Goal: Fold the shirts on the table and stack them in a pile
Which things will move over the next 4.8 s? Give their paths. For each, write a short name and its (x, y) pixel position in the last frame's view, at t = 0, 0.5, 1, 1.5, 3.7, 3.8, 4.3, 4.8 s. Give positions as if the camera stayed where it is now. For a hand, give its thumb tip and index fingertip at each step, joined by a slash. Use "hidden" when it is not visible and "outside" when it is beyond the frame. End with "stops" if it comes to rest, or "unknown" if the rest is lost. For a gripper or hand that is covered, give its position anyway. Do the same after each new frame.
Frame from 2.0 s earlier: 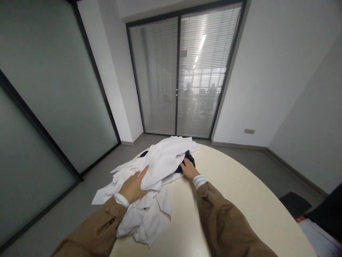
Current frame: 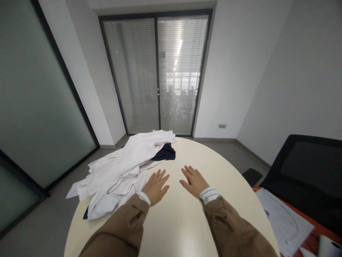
white shirt: (125, 189) (125, 189) (125, 189) (125, 189) (168, 173) (169, 173) (168, 182) (169, 186)
left hand: (168, 186)/(169, 176) (166, 185)/(168, 175) (169, 183)/(171, 173) (153, 169)/(149, 159) (158, 164)/(154, 159) (160, 168)/(149, 155) (168, 176)/(170, 171) unknown

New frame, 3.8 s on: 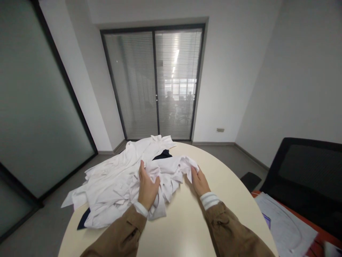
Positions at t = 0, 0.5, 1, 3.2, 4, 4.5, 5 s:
white shirt: (166, 178) (164, 188) (166, 191) (177, 173) (175, 191) (171, 177) (179, 181)
left hand: (157, 173)/(145, 160) (165, 181)/(167, 177) unknown
right hand: (192, 168)/(188, 165) (176, 186)/(173, 172) (178, 185)/(179, 165) (215, 137)/(215, 128) (195, 171)/(205, 171) (205, 157)/(213, 149) unknown

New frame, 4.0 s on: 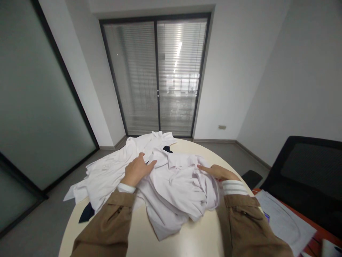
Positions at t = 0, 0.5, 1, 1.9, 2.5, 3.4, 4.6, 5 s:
white shirt: (177, 187) (173, 173) (181, 178) (176, 171) (182, 165) stops
left hand: (155, 163)/(144, 155) (141, 153)/(138, 145) (174, 184)/(179, 172) (152, 158)/(151, 149) (167, 166)/(172, 164) (162, 178)/(166, 167) (156, 164)/(155, 171) (157, 162)/(156, 169)
right hand: (198, 168)/(208, 168) (208, 154)/(216, 146) unknown

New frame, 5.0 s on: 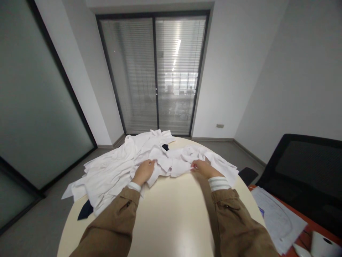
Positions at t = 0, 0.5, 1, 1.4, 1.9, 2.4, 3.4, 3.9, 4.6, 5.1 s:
white shirt: (178, 163) (177, 170) (178, 185) (178, 190) (178, 193) (174, 195) (169, 188) (167, 185) (166, 191) (165, 193)
left hand: (154, 160)/(154, 166) (160, 169)/(152, 179) (168, 208)/(173, 178) (167, 201)/(169, 188) (163, 211)/(167, 183) (151, 166)/(151, 160) (151, 167)/(151, 159) (150, 165)/(151, 158) (137, 150)/(139, 144) (130, 151)/(127, 146)
right hand: (193, 171)/(193, 168) (194, 157)/(196, 165) (189, 186)/(185, 175) (185, 187)/(189, 183) (190, 194)/(185, 168) (180, 170)/(180, 168) (178, 144)/(178, 142) (173, 151)/(173, 141) (173, 169)/(179, 161) unknown

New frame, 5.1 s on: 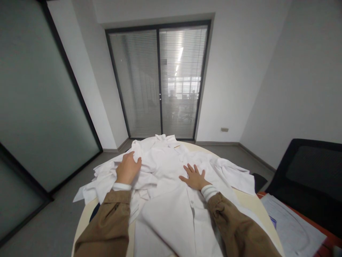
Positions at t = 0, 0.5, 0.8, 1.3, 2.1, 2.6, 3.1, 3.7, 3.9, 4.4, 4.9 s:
left hand: (139, 156)/(135, 151) (131, 150)/(127, 139) (160, 166)/(162, 168) (139, 159)/(137, 158) (145, 174)/(147, 170) (148, 177)/(149, 173) (151, 180)/(152, 174) (147, 176)/(151, 167) (145, 175)/(149, 166) (146, 177)/(152, 165) (146, 181)/(158, 171)

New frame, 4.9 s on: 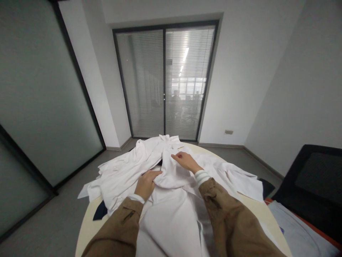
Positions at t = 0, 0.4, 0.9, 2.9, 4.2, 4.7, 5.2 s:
white shirt: (176, 200) (171, 197) (170, 196) (185, 209) (185, 207) (184, 209) (182, 208)
left hand: (150, 182)/(162, 172) (150, 179)/(159, 166) (153, 177)/(158, 163) (156, 175)/(155, 165) (152, 175)/(154, 167) (154, 173)/(157, 171) (156, 162)/(156, 158)
right hand: (172, 155)/(176, 158) (168, 145)/(168, 152) (165, 148)/(168, 144) (235, 214)/(214, 177) outside outside (193, 172)/(193, 174)

